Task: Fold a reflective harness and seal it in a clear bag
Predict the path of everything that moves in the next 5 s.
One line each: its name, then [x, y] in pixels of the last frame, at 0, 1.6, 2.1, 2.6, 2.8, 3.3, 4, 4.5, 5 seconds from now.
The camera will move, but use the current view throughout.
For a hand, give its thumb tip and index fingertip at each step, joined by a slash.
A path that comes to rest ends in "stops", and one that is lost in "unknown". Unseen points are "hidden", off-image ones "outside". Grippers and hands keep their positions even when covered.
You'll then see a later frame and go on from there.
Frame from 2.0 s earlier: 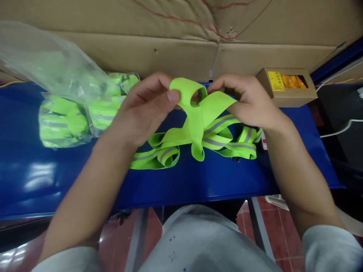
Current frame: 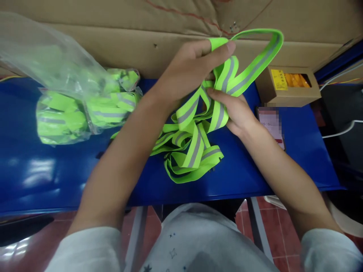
neon green reflective harness: [204, 113] [243, 102] [250, 96] [227, 108] [209, 121] [193, 116] [206, 129] [207, 126] [210, 126]
left hand: [236, 43]/[231, 64] [209, 142]/[211, 127] [174, 114]/[167, 112] [138, 108]/[127, 112] [141, 109]/[131, 113] [147, 132]/[130, 130] [196, 150]/[193, 156] [166, 146]/[158, 152] [191, 142]/[191, 136]
right hand: [204, 91]/[207, 86] [276, 6]/[296, 8] [338, 16]/[337, 12] [265, 59]/[263, 61] [245, 95]/[245, 77] [180, 119]/[177, 107] [196, 120]/[187, 113] [201, 136]/[190, 112] [216, 135]/[201, 132]

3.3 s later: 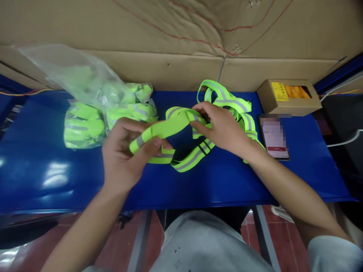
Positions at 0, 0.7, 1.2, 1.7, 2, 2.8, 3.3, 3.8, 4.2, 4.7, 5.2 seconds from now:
neon green reflective harness: [201, 125] [213, 137] [214, 133] [217, 134] [221, 125] [218, 130] [218, 130] [206, 139] [197, 144] [205, 134] [206, 138]
left hand: [163, 138]/[148, 136] [204, 155]/[201, 161] [176, 151]/[170, 156] [198, 148]/[198, 142] [195, 152]/[193, 152] [185, 152]/[178, 152] [188, 157]/[180, 159] [158, 172]/[153, 181] [163, 155]/[160, 153] [184, 149]/[186, 128] [187, 155]/[197, 127]
right hand: [190, 127]/[187, 116] [204, 128]/[196, 122] [209, 142]/[199, 121] [222, 142]/[208, 139] [216, 138]/[206, 142] [199, 154]/[192, 134] [194, 148]/[190, 143] [211, 130]/[209, 133] [200, 150]/[193, 136] [212, 134]/[206, 130] [192, 153]/[184, 127]

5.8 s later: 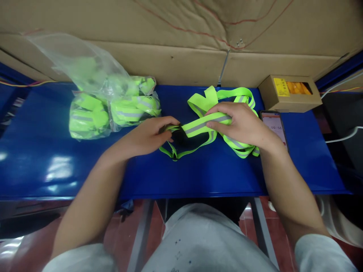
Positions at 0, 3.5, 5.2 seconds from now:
neon green reflective harness: [213, 123] [197, 121] [196, 121]
left hand: [175, 133]/[181, 129] [136, 118]/[132, 106] unknown
right hand: [206, 124]/[204, 119] [255, 119]/[236, 121] [246, 160]/[245, 140]

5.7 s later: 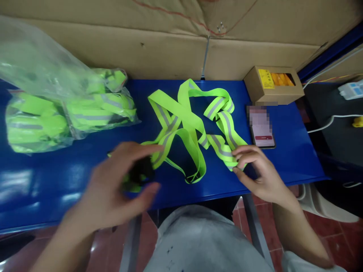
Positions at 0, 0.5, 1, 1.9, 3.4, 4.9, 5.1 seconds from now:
neon green reflective harness: [184, 127] [182, 130] [189, 120] [196, 141] [194, 135] stops
left hand: [168, 183]/[174, 154] [168, 158]/[172, 154] [184, 136]/[189, 125] [196, 120]/[197, 111] [192, 122]/[187, 120] [189, 119]/[181, 118] [193, 123]/[184, 121]
right hand: [237, 169]/[238, 169] [212, 123]/[216, 115] [212, 116]/[215, 106] [211, 114]/[211, 119] [208, 129]/[203, 132] [211, 128]/[220, 123] [203, 131]/[205, 118]

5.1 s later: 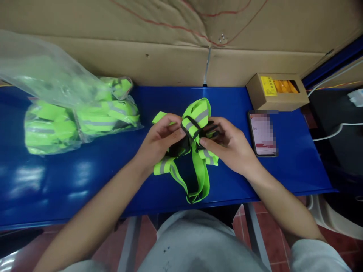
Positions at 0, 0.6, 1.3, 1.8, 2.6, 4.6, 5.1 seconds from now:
neon green reflective harness: [193, 144] [200, 147] [198, 142] [193, 138] [189, 142] [190, 136] [200, 144]
left hand: [190, 132]/[183, 129] [187, 130]/[182, 129] [164, 107]/[167, 112] [151, 140]/[145, 124] [175, 174]/[171, 161] unknown
right hand: [201, 140]/[203, 126] [217, 123]/[215, 116] [240, 106]/[242, 98] [224, 124]/[220, 104] [174, 182]/[164, 156] [198, 95]/[208, 92] [209, 84]/[221, 84]

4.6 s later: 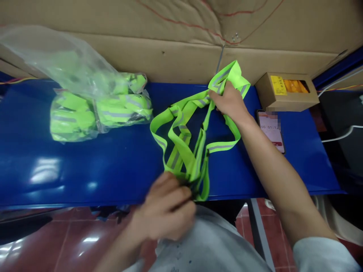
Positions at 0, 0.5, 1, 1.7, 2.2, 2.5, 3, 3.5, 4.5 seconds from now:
neon green reflective harness: [197, 132] [210, 138] [209, 138] [204, 136] [210, 144] [205, 155] [189, 138] [198, 137] [197, 134]
right hand: [209, 92]/[218, 89] [219, 81]/[231, 81] [197, 112]/[193, 102] [187, 96]/[190, 85] [199, 101]/[201, 93] [201, 87]/[204, 86] [201, 81]/[194, 70] [208, 92]/[207, 76] [203, 91]/[208, 78]

